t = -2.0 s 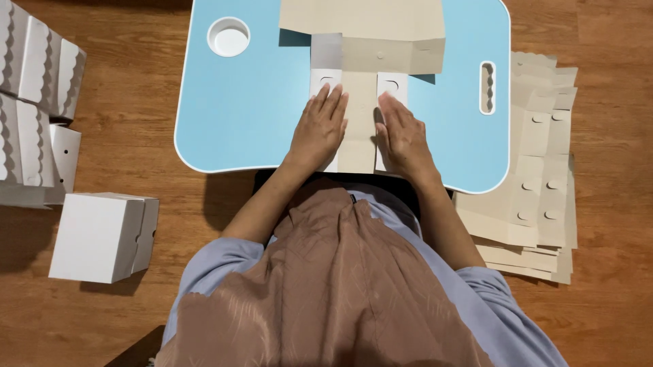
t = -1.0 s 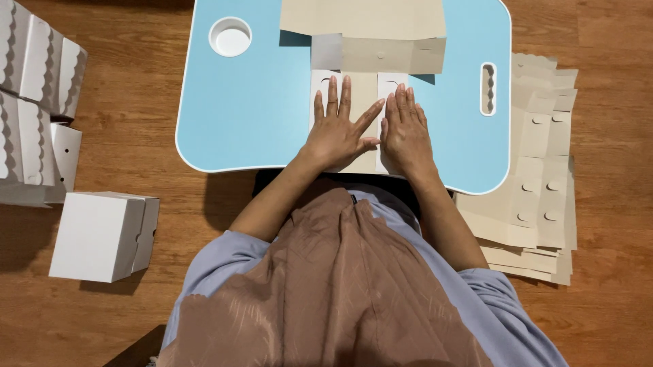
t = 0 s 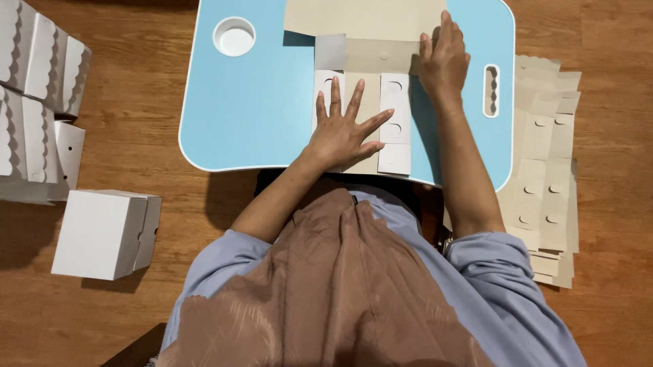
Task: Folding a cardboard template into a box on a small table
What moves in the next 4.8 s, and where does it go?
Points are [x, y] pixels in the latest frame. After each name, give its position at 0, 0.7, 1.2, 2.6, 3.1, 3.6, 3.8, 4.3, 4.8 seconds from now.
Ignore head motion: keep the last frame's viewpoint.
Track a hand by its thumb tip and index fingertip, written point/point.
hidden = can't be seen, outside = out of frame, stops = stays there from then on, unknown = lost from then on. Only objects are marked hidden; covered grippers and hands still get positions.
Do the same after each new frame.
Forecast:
left hand: [384, 143]/[391, 109] [384, 145]/[388, 112] [384, 144]/[384, 117] [316, 81]/[287, 52] [367, 90]/[354, 49] [321, 64]/[333, 52] [320, 60]/[338, 40] [321, 58]/[332, 64] [335, 62]/[317, 26]
right hand: [426, 35]/[446, 11] [426, 50]/[418, 14] [382, 57]/[390, 57] [370, 85]/[388, 56] [367, 85]/[396, 58] [373, 81]/[392, 65] [397, 67]/[397, 62] [406, 62]/[402, 51] [399, 64]/[444, 17]

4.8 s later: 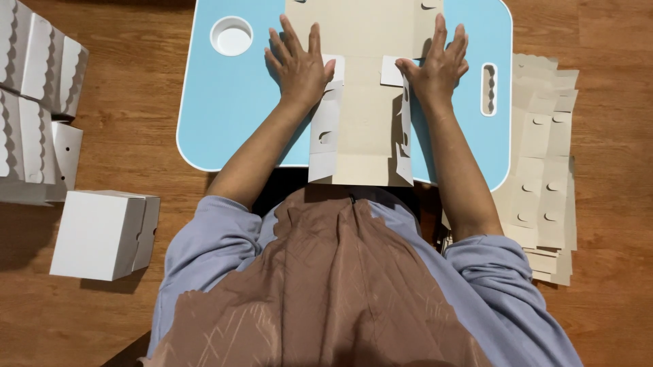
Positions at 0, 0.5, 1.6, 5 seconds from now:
left hand: [333, 61]/[314, 25] [333, 61]/[322, 18] [328, 56]/[346, 33] [363, 1]/outside
right hand: [397, 63]/[441, 15] [401, 60]/[428, 13] [383, 51]/[388, 25] [382, 11]/outside

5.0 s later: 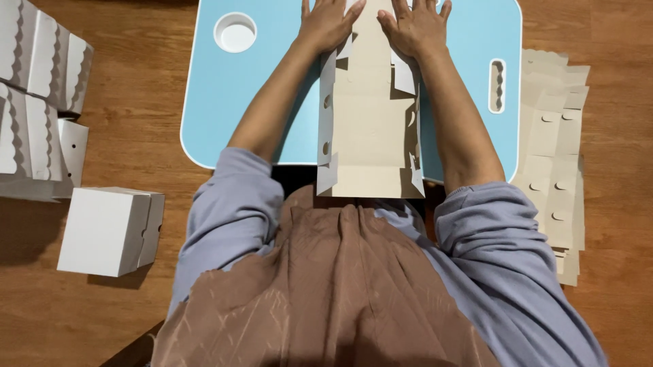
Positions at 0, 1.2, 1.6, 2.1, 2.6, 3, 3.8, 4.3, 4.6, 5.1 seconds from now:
beige and white cardboard box template: [370, 87] [372, 84] [372, 87] [362, 77] [357, 65] [357, 67] [361, 70] [353, 73] [354, 73] [361, 78]
left hand: [362, 3]/outside [352, 114]/[340, 74] [352, 114]/[341, 75] [321, 105]/[307, 61] [346, 186]/[334, 133] [343, 184]/[333, 137] [327, 169]/[323, 148] [321, 141]/[318, 125] [317, 136]/[312, 128] [302, 132]/[307, 116]
right hand: [381, 12]/outside [427, 89]/[443, 55] [382, 187]/[404, 141] [363, 184]/[386, 134] [357, 165]/[379, 119] [371, 183]/[397, 143] [377, 178]/[396, 161] [378, 168]/[395, 150] [392, 155]/[398, 154] [398, 143]/[409, 154]

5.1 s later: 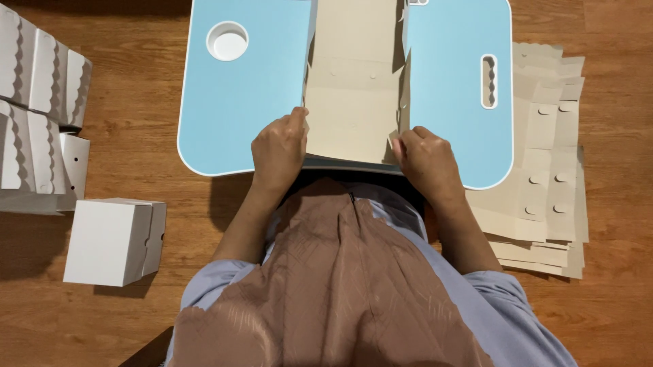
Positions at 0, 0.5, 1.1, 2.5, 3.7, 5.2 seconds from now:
left hand: [298, 132]/[302, 116] [292, 125]/[295, 110] [401, 157]/[395, 127] [387, 144]/[387, 130] [393, 134]/[408, 108] [307, 117]/[311, 97]
right hand: [395, 139]/[406, 150] [404, 133]/[406, 120] [402, 124]/[403, 117] [387, 130]/[389, 122] [398, 125]/[400, 122] [309, 143]/[311, 128]

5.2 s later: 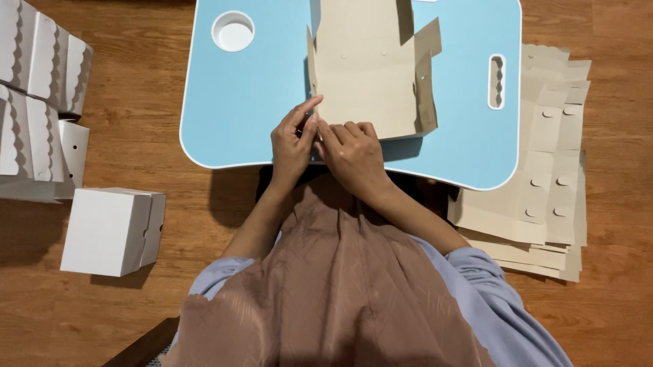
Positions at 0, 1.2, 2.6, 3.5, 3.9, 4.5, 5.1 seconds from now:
beige and white cardboard box template: [367, 65] [378, 62] stops
left hand: [316, 114]/[321, 94] [324, 122]/[315, 92] [333, 118]/[318, 99] [329, 119]/[325, 119] [330, 118]/[327, 120] [331, 118]/[328, 121] [338, 117]/[332, 119]
right hand: [317, 140]/[319, 125] [342, 127]/[337, 109] [339, 129]/[339, 115] [345, 128]/[345, 118] [347, 127]/[345, 118] [347, 126]/[345, 118] [338, 128]/[336, 121]

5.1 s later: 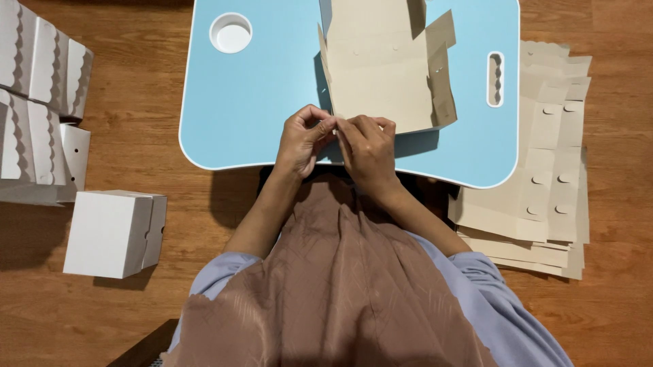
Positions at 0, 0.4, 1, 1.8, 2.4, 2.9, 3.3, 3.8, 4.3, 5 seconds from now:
beige and white cardboard box template: [379, 63] [374, 63] [377, 62] [373, 65] [373, 64] [373, 63] [372, 78] [372, 74] [363, 47] [369, 52]
left hand: [336, 117]/[330, 119] [317, 103]/[316, 110] [339, 41]/[315, 16] [358, 37]/[336, 13] [324, 17]/outside [331, 27]/[335, 1] [426, 44]/[429, 18] [403, 19]/[416, 19] [422, 40]/[445, 1] [437, 26]/[441, 28]
right hand: [336, 128]/[334, 121] [342, 133]/[343, 109] [468, 18]/[458, 11] [413, 34]/[417, 14] [451, 20]/[438, 35] [427, 45]/[422, 24] [426, 47]/[420, 32] [421, 54]/[427, 60] [435, 47]/[435, 49] [439, 39]/[449, 28]

